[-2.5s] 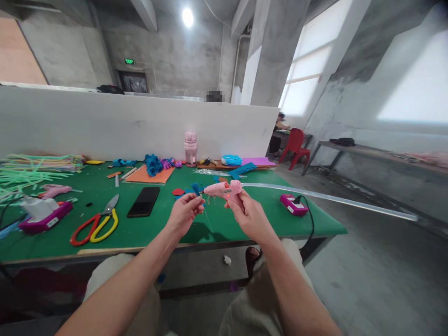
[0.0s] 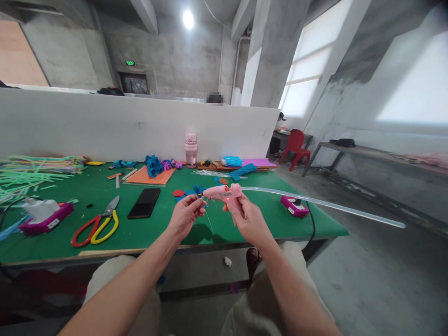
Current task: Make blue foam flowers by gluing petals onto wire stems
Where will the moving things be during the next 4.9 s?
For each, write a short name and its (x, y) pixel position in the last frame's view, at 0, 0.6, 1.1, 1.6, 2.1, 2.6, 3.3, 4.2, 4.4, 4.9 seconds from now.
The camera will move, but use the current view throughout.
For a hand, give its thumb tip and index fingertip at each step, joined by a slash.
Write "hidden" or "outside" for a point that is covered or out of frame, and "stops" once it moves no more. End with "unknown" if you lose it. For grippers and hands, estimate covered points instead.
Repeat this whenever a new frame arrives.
pink hot glue gun: (225, 193) (241, 196) (237, 203) (246, 205) stops
blue foam flower on wire stem: (198, 190) (188, 186) (191, 187) (201, 203) (209, 207) (197, 198) (201, 200) (206, 197) (207, 196) (204, 205)
left hand: (204, 200)/(201, 201) (196, 193)/(194, 194) (197, 195)/(194, 196) (201, 209)/(200, 207) (207, 213)/(206, 211) (203, 208)/(206, 210) (207, 213)/(210, 217) (210, 214)/(212, 217) (211, 216)/(211, 219) (207, 214)/(208, 213)
right hand: (230, 204)/(225, 200) (241, 196)/(238, 200) (240, 203)/(244, 210) (198, 217)/(199, 200) (204, 211)/(205, 209) (225, 196)/(218, 194) (208, 205)/(200, 207) (214, 201)/(209, 202) (208, 206)/(205, 209) (208, 213)/(202, 207)

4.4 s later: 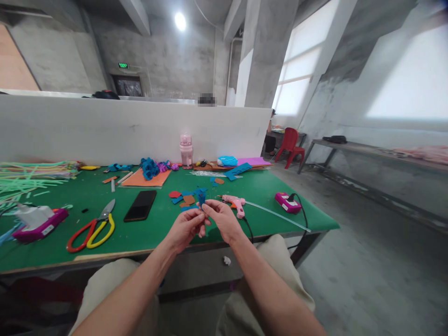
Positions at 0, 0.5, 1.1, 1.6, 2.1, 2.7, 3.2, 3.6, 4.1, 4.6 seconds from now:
blue foam flower on wire stem: (201, 196) (198, 205) (201, 207) (201, 204) (198, 201) (183, 192) (183, 192) (184, 194) (173, 181) (181, 173)
left hand: (205, 215)/(206, 219) (202, 213)/(203, 213) (200, 212)/(200, 211) (201, 211)/(200, 211) (200, 209)/(199, 210) (188, 202)/(187, 202) (190, 203)/(190, 203) (193, 206)/(194, 206) (180, 196)/(182, 195) (186, 186)/(184, 187)
right hand: (202, 206)/(200, 209) (202, 212)/(196, 206) (199, 214)/(199, 207) (206, 206)/(206, 203) (214, 199)/(214, 206) (198, 225)/(204, 229) (205, 213)/(205, 216) (199, 220)/(196, 221) (206, 210)/(204, 210) (218, 185)/(217, 189)

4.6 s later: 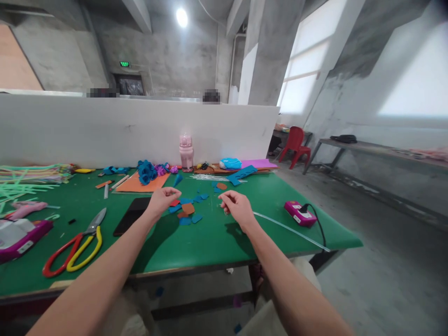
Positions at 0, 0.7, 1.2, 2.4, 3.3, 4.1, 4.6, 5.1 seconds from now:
blue foam flower on wire stem: (178, 180) (188, 214) (182, 213) (189, 213) (186, 199) (188, 201) (187, 198) (183, 196)
blue foam petal: hidden hidden hidden hidden (196, 220) (194, 231) stops
left hand: (183, 195)/(181, 196) (179, 219)/(178, 223) (177, 215)/(179, 219) (178, 219)/(178, 222) (192, 217)/(191, 220) (186, 214)/(185, 220) (196, 215)/(195, 216) (199, 211)/(194, 214)
right hand: (220, 195)/(219, 200) (219, 203)/(217, 209) (205, 212)/(204, 218) (204, 213)/(203, 219) (200, 212)/(199, 216) (202, 214)/(199, 213) (201, 224)/(201, 225) (199, 215)/(201, 215)

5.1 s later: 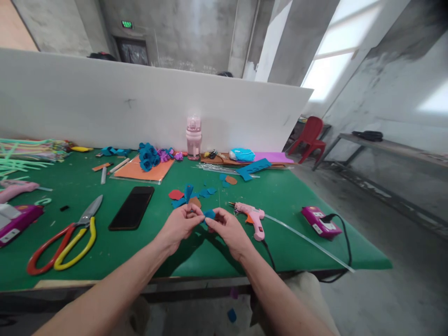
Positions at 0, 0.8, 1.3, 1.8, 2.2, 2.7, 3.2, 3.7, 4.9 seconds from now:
pink hot glue gun: (251, 214) (251, 214) (251, 216) (234, 210) (216, 223) (208, 230) stops
blue foam flower on wire stem: (188, 193) (198, 196) (196, 199) stops
blue foam petal: (209, 216) (203, 218) stops
left hand: (208, 214)/(201, 216) (204, 225)/(200, 227) (203, 228)/(197, 229) (193, 227)/(190, 229) stops
right hand: (207, 219)/(208, 217) (225, 218)/(226, 213) (254, 226)/(259, 228) (245, 209)/(234, 213) (227, 229)/(223, 231) (219, 236)/(221, 246) (219, 237)/(219, 246) (219, 237)/(217, 241) (217, 237)/(216, 241)

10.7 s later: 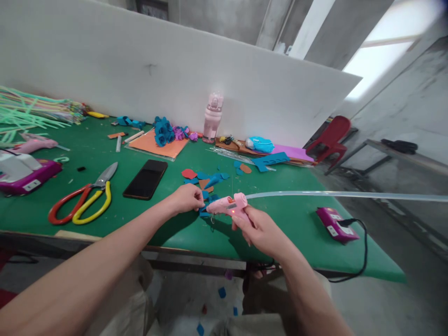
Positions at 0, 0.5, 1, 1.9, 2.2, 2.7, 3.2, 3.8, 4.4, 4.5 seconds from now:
pink hot glue gun: (230, 206) (268, 198) (270, 207) (289, 221) stops
blue foam flower on wire stem: (212, 181) (207, 176) (223, 191) (224, 198) (230, 185) (229, 189) (234, 204) (224, 197) (238, 205) (237, 206)
blue foam petal: (212, 198) (213, 201) (224, 215) (221, 235) (245, 206) (258, 193) (260, 191) (246, 198) stops
left hand: (202, 206)/(202, 208) (208, 200)/(201, 202) (228, 226)/(219, 223) (226, 231)/(219, 229) (227, 210)/(224, 214) (227, 215)/(223, 218) (234, 224)/(226, 226) (231, 222)/(225, 220) (237, 230)/(228, 223) (237, 231)/(228, 224)
right hand: (234, 216)/(232, 224) (267, 199)/(264, 207) (267, 201)/(265, 208) (225, 232)/(224, 233) (250, 207)/(250, 209) (265, 199)/(264, 204) (268, 198)/(262, 202) (257, 202)/(252, 207) (253, 205)/(247, 208) (253, 205)/(246, 208)

